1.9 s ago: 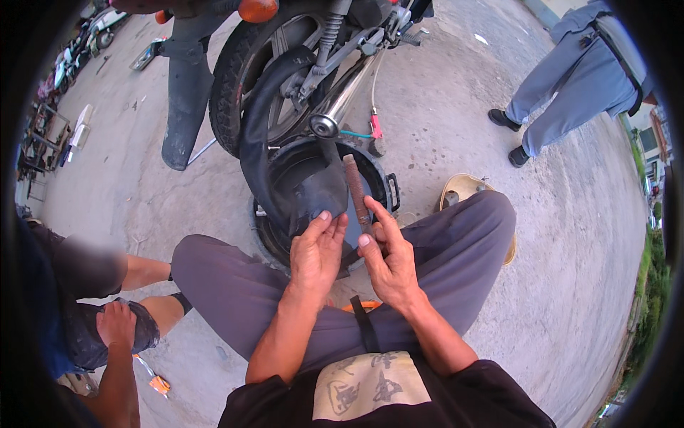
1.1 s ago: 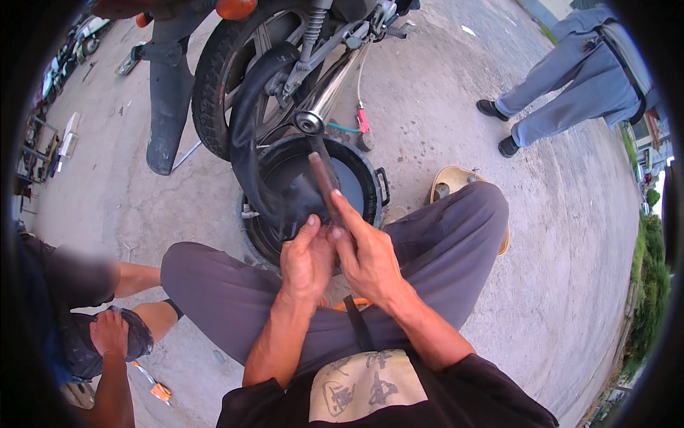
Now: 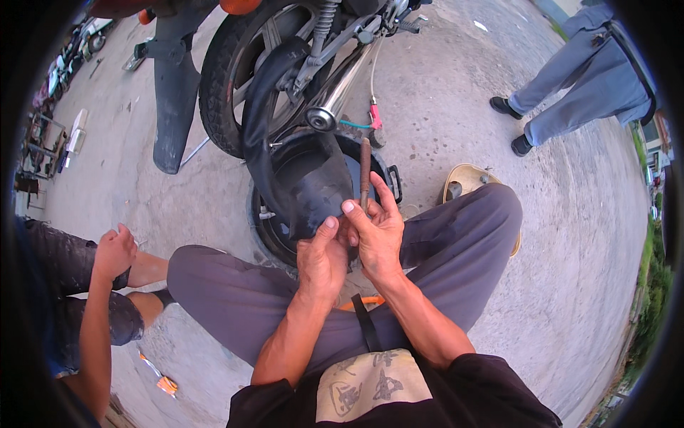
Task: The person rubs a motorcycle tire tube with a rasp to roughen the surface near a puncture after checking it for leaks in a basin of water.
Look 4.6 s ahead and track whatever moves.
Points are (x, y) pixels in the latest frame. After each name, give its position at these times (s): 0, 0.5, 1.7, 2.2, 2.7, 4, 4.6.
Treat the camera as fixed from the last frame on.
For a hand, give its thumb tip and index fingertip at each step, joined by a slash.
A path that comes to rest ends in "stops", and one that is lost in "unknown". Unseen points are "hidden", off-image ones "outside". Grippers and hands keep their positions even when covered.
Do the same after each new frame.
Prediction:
rusty metal rasp: (364, 174) (333, 202) (322, 201) (334, 214) (312, 181) (323, 199) (344, 190)
black rubber inner tube: (315, 198) (302, 201) (296, 200) stops
left hand: (332, 219)/(342, 211) (322, 219)/(331, 214) (315, 219)/(327, 217) (315, 216)/(323, 215) (313, 217)/(327, 220) (318, 221)/(330, 222) (310, 218)/(316, 215)
right hand: (348, 203)/(367, 177) (346, 248)/(344, 211) (340, 245)/(337, 205) (348, 251)/(348, 213) (330, 231)/(328, 189) (338, 246)/(334, 211) (347, 236)/(346, 200)

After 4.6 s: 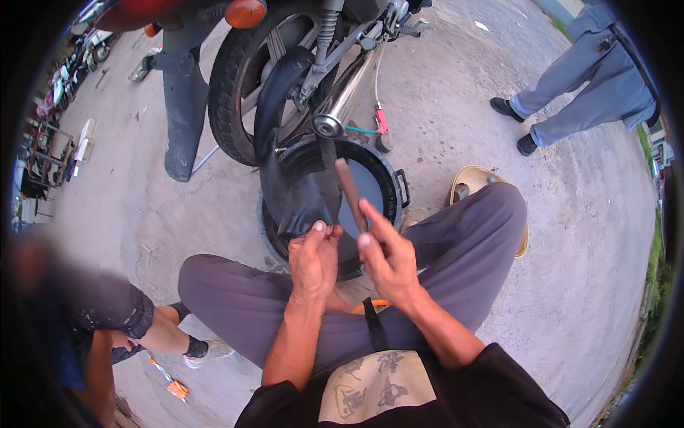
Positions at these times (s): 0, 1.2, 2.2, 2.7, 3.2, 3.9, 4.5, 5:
rusty metal rasp: (351, 195) (329, 203) (363, 186) (344, 216) (328, 190) (358, 199) (347, 192) (348, 211)
right hand: (355, 240)/(353, 205) (346, 250)/(343, 215) (346, 209)/(366, 186) (359, 256)/(360, 219) (345, 246)/(342, 206) (368, 254)/(347, 215) (359, 245)/(339, 205) (362, 259)/(360, 223)

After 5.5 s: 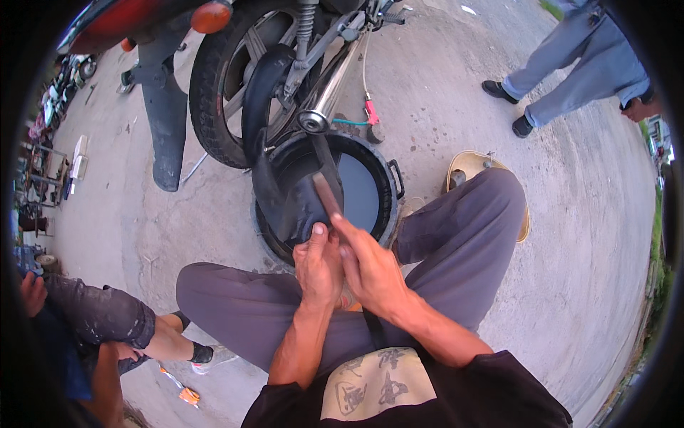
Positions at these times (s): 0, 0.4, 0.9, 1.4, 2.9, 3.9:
rusty metal rasp: (328, 201) (364, 179) (368, 180) (377, 177) (377, 187) (373, 169)
black rubber inner tube: (299, 204) (304, 201) (330, 203) (346, 187) stops
left hand: (311, 228)/(331, 229) (309, 226)/(324, 217) (341, 238)/(345, 232) (349, 221)/(339, 184) (370, 211)/(374, 201) (369, 209)/(373, 200)
right hand: (347, 254)/(338, 220) (358, 216)/(356, 197) (355, 186)/(353, 195) (367, 172)/(365, 183) (386, 244)/(389, 199) (385, 233)/(386, 185)

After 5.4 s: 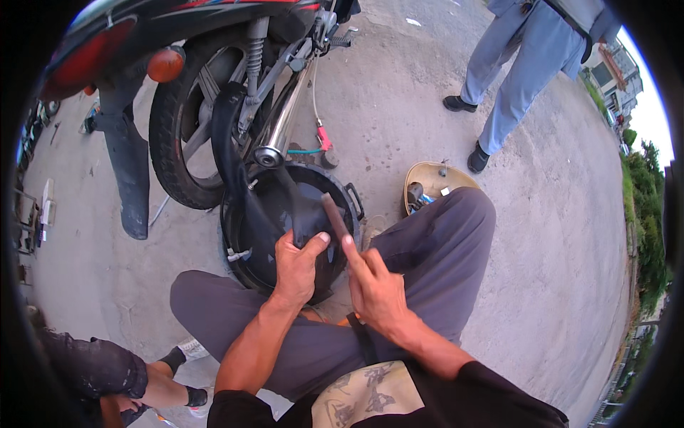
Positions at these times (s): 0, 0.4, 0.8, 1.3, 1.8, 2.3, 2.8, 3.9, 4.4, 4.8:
rusty metal rasp: (337, 223) (364, 197) (359, 214) (330, 218) (324, 200) (338, 208) (333, 195) (336, 187) (336, 223) (342, 203)
right hand: (351, 264)/(345, 227) (371, 243)/(375, 215) (368, 262)/(374, 226) (344, 264)/(342, 224) (343, 255)/(339, 216) (354, 253)/(350, 214) (351, 252)/(346, 213) (352, 243)/(346, 203) (348, 264)/(346, 227) (356, 250)/(353, 213)

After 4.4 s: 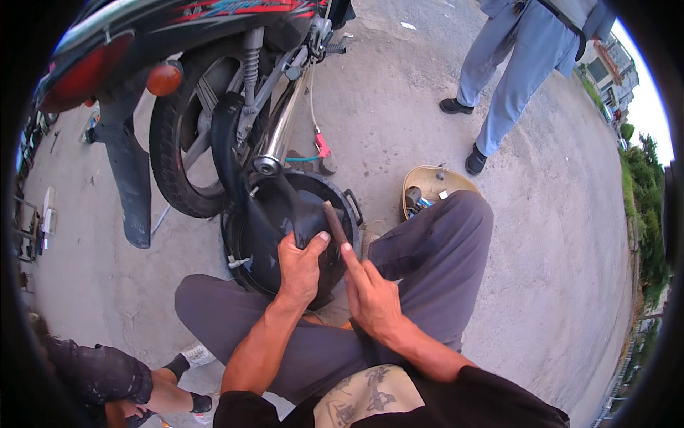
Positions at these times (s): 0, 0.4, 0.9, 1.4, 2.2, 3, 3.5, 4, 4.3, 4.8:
rusty metal rasp: (337, 229) (342, 210) (331, 200) (350, 186) (327, 232) (352, 218) (334, 235) (311, 200) (318, 204) (316, 202)
right hand: (349, 269)/(347, 233) (356, 255)/(353, 219) (345, 249)/(343, 210) (356, 239)/(358, 202) (348, 270)/(340, 233) (365, 261)/(365, 224) (350, 272)/(341, 238) (338, 255)/(328, 216) (344, 256)/(332, 221) (341, 258)/(334, 220)

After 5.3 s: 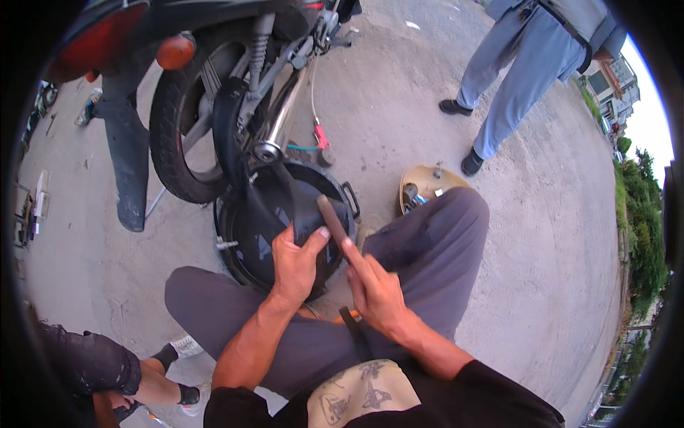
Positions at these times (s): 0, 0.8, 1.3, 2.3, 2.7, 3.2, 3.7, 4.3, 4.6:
rusty metal rasp: (335, 225) (335, 207) (346, 184) (374, 206) (341, 190) (347, 222) (337, 213) (339, 229) (360, 183)
black rubber inner tube: (306, 214) (309, 214) (311, 211) (325, 217) (321, 214) (316, 213) (314, 217) (315, 223) (314, 217)
left hand: (328, 230)/(330, 221) (329, 230)/(330, 222) (323, 226)/(326, 217) (344, 236)/(344, 224) (342, 233)/(344, 223) (339, 231)/(340, 221) (340, 230)/(340, 221) (337, 236)/(338, 229) (328, 231)/(330, 223)
right hand: (354, 269)/(347, 234) (351, 256)/(348, 220) (357, 239)/(358, 202) (380, 252)/(384, 218) (353, 248)/(354, 209) (358, 266)/(359, 230) (353, 260)/(352, 222) (352, 274)/(348, 238) (363, 233)/(365, 200)

